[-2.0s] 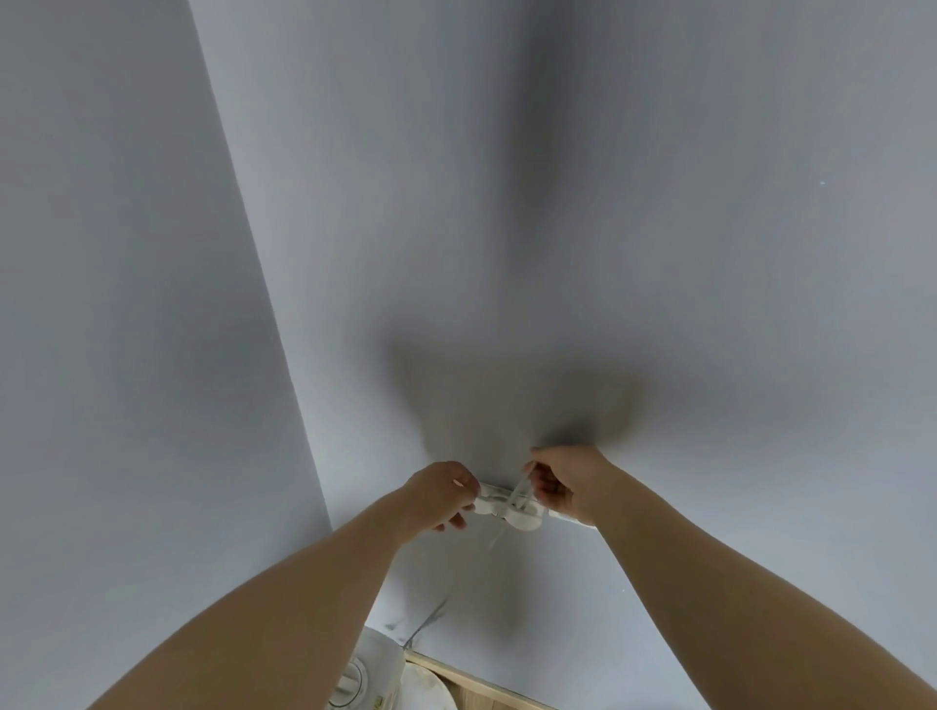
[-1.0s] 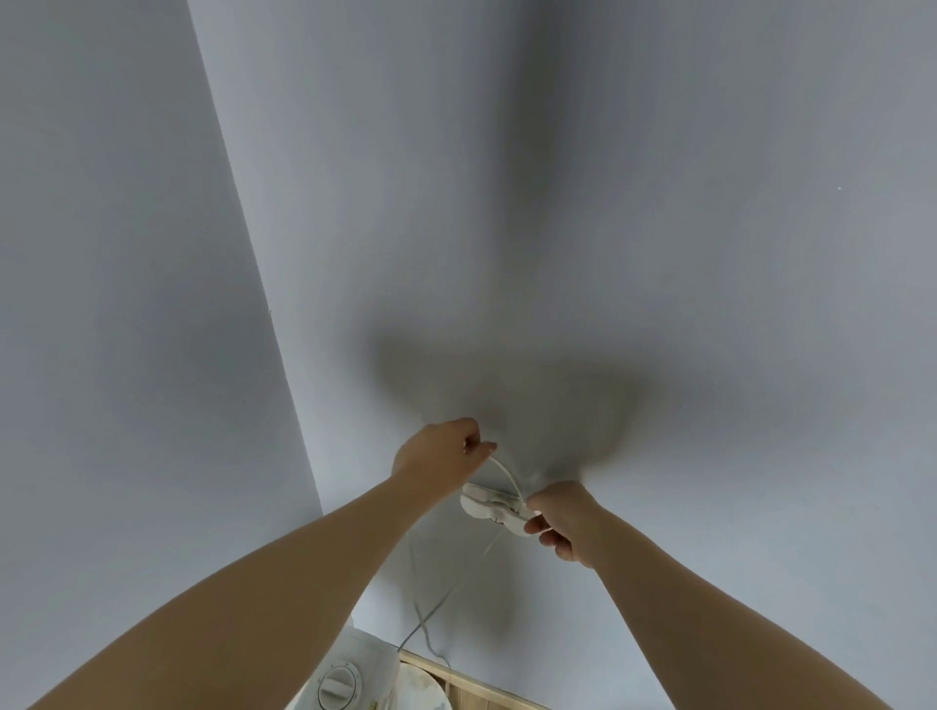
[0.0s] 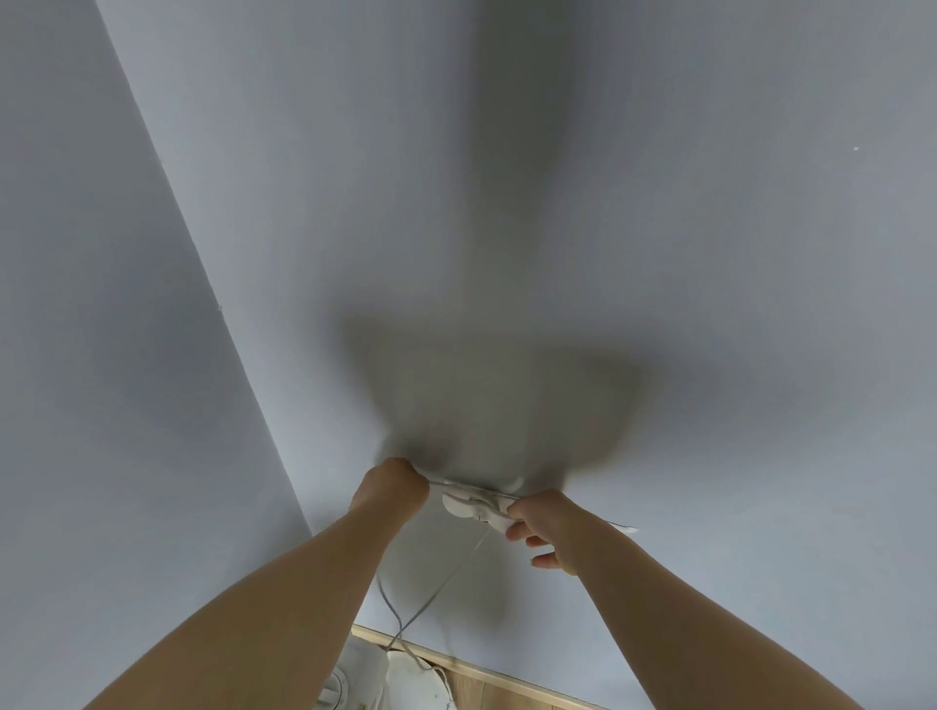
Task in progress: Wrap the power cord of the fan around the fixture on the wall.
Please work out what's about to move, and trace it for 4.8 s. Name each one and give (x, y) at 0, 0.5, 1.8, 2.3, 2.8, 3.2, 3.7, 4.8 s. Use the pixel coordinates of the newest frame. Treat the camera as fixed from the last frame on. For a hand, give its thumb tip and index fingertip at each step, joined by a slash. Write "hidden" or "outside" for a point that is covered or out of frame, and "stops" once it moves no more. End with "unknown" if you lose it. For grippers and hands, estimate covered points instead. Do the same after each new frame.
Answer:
white fan power cord with plug: (480, 495) (477, 507) (511, 540) (530, 502) (513, 485) (495, 498) (485, 488) (473, 486)
left hand: (396, 486)/(408, 498) (445, 494)/(447, 533) (439, 487)/(469, 521) (449, 490)/(441, 503) (424, 482)/(426, 492) (418, 468)/(435, 469) (473, 490)/(473, 493) (421, 484)/(421, 484)
right hand: (509, 509)/(510, 522) (506, 509)/(507, 515) (562, 546)/(576, 579) (580, 493)/(575, 499) (542, 474)/(532, 468) (506, 473)/(497, 480) (488, 466)/(480, 472) (508, 516)/(504, 518)

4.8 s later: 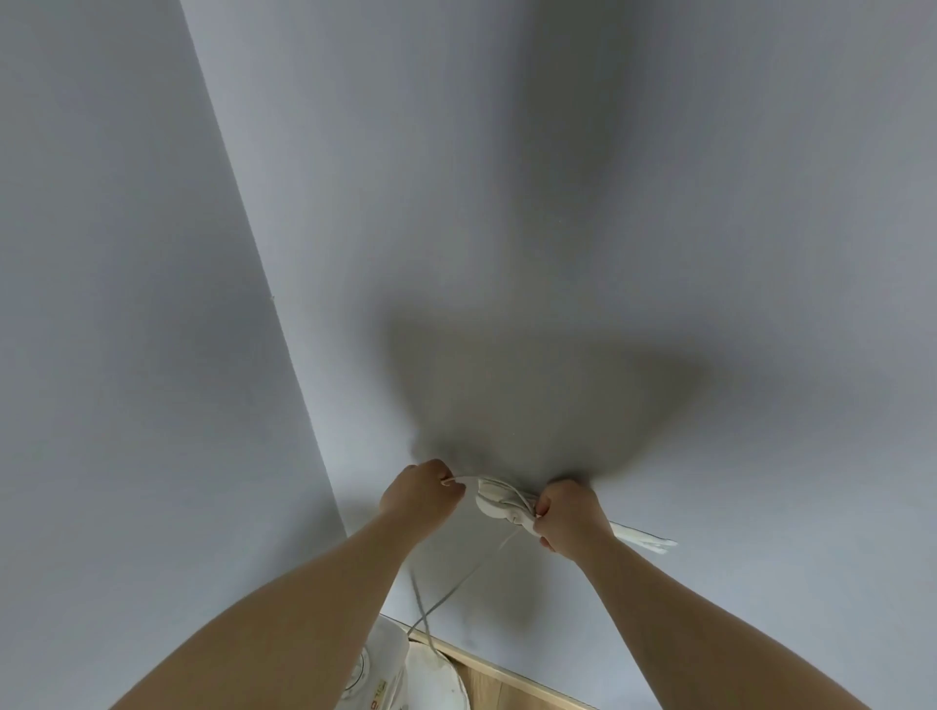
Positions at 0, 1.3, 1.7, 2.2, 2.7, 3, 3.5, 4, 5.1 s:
white fan power cord with plug: (505, 486) (503, 505) (500, 509) (508, 500) (518, 529) (524, 532) (521, 531) (556, 526) (548, 505)
left hand: (453, 480)/(453, 480) (456, 494)/(458, 501) (464, 523)/(471, 518) (497, 541)/(510, 530) (502, 517)/(517, 517) (501, 515)/(517, 516) (510, 492)/(513, 510) (503, 488)/(504, 504) (477, 476)/(461, 451)
right hand: (539, 518)/(534, 520) (531, 524)/(525, 525) (529, 522)/(521, 522) (559, 510)/(544, 516) (539, 533)/(531, 534) (540, 558)/(531, 518) (528, 533)/(546, 574) (583, 519)/(595, 537) (569, 495)/(564, 502)

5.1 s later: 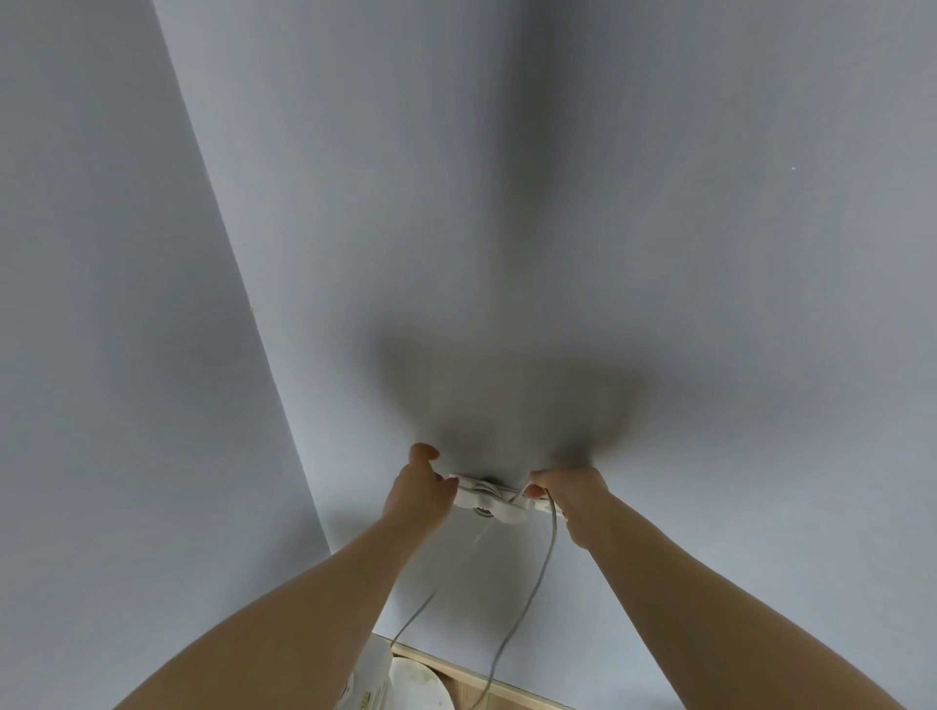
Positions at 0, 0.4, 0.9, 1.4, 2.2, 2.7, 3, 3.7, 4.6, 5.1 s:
white fan power cord with plug: (517, 498) (503, 500) (511, 489) (502, 480) (492, 493) (491, 500) (488, 502) (492, 505) (496, 533) (504, 523)
left hand: (450, 475)/(436, 453) (449, 493)/(471, 484) (510, 493)/(508, 500) (481, 437)/(467, 449) (471, 467)/(461, 473) (457, 467)/(451, 472) (446, 482)/(441, 495) (466, 529)/(479, 535) (467, 514)/(469, 517) (442, 483)/(461, 475)
right hand: (536, 489)/(531, 493) (520, 481)/(512, 483) (517, 479)/(512, 477) (516, 505)/(509, 508) (504, 514)/(518, 515) (509, 513)/(522, 520) (510, 513)/(524, 521) (521, 531)/(524, 533) (543, 553)/(555, 584) (589, 565)/(580, 575)

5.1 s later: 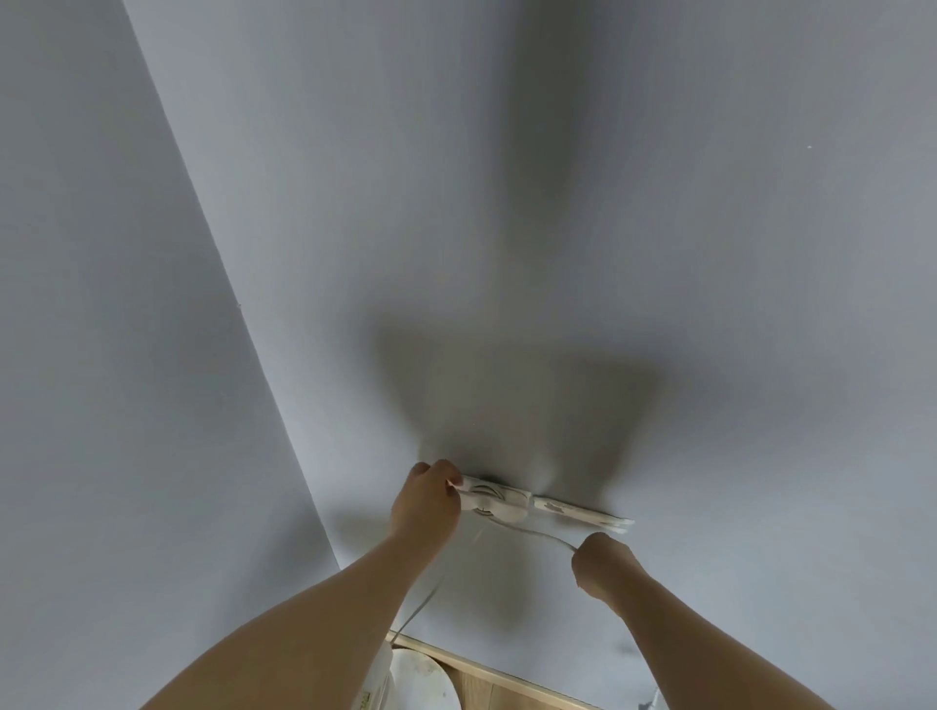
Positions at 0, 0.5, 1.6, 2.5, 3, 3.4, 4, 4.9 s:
white fan power cord with plug: (505, 524) (528, 497) (497, 486) (480, 485) (483, 498) (486, 502) (504, 549) (516, 507)
left hand: (440, 485)/(461, 476) (473, 513)/(507, 493) (489, 487)/(499, 482) (403, 472)/(433, 462) (421, 513)/(447, 505) (459, 522)/(462, 524) (483, 536)/(497, 535) (476, 519)/(486, 501)
right hand: (593, 568)/(584, 578) (582, 487)/(571, 505) (498, 474)/(500, 474) (501, 503)/(505, 509) (505, 507)/(510, 499) (527, 525)/(519, 520) (520, 557)/(535, 594) (584, 496)/(585, 511)

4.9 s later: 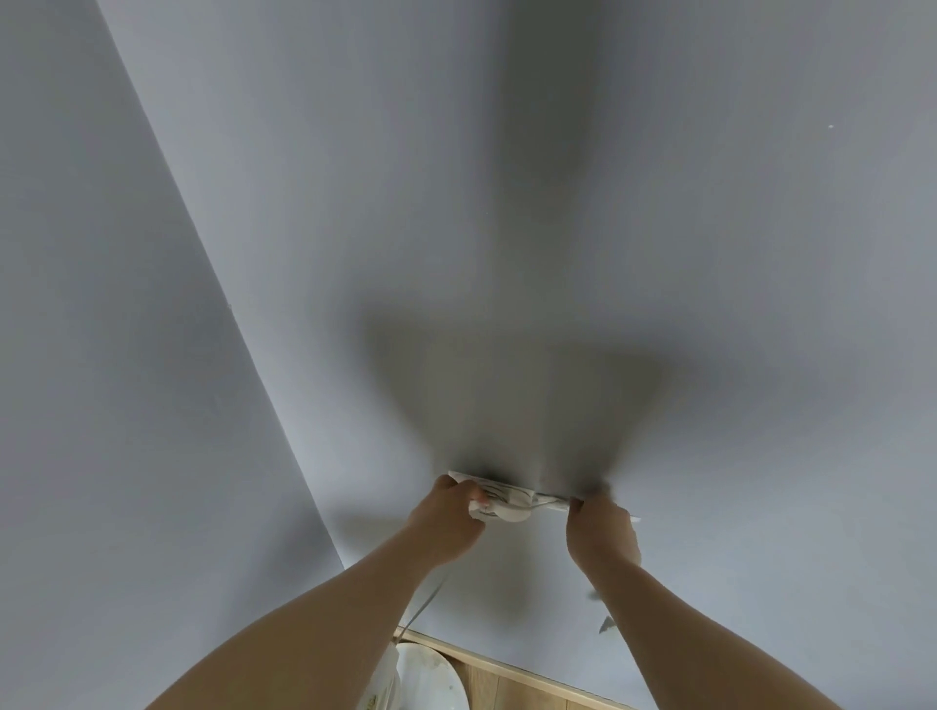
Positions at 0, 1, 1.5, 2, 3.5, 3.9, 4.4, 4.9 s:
white fan power cord with plug: (517, 505) (494, 498) (485, 499) (488, 489) (488, 497) stops
left hand: (477, 518)/(487, 500) (431, 490)/(461, 490) (481, 514)/(483, 506) (467, 479)/(477, 470) (452, 465)/(435, 470) (448, 473)/(443, 488) (455, 494)/(433, 488) (458, 494)/(461, 516)
right hand: (586, 493)/(587, 508) (525, 486)/(523, 490) (502, 487)/(499, 490) (512, 499)/(504, 501) (520, 516)/(519, 511) (515, 514)/(517, 511) (510, 512)/(511, 514) (540, 516)/(519, 515)

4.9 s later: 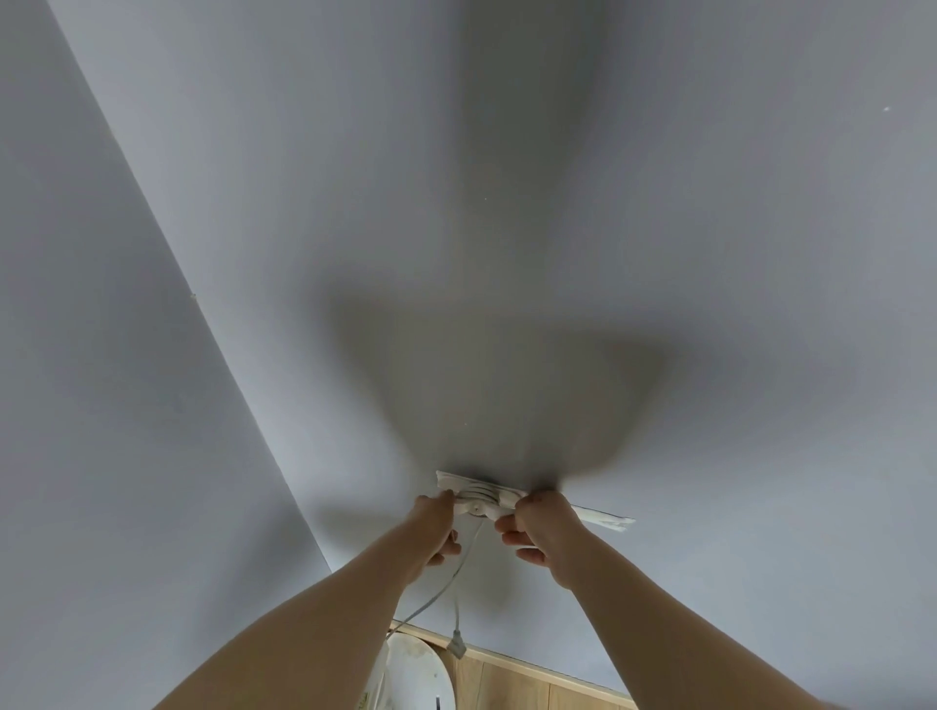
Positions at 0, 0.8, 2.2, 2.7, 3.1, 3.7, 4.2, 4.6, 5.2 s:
white fan power cord with plug: (479, 498) (487, 523) (485, 488) (478, 491) stops
left hand: (445, 490)/(449, 511) (451, 490)/(489, 514) (436, 472)/(437, 490) (428, 465)/(421, 462) (462, 478)/(472, 480) (473, 481)/(461, 476) (426, 460)/(457, 468) (410, 462)/(444, 465) (407, 499)/(430, 492)
right hand: (531, 513)/(508, 512) (510, 535)/(495, 545) (563, 479)/(540, 491) (513, 479)/(522, 479) (499, 480)/(492, 483) (487, 473)/(484, 470) (506, 500)/(498, 507) (502, 504)/(491, 500) (508, 513)/(493, 500)

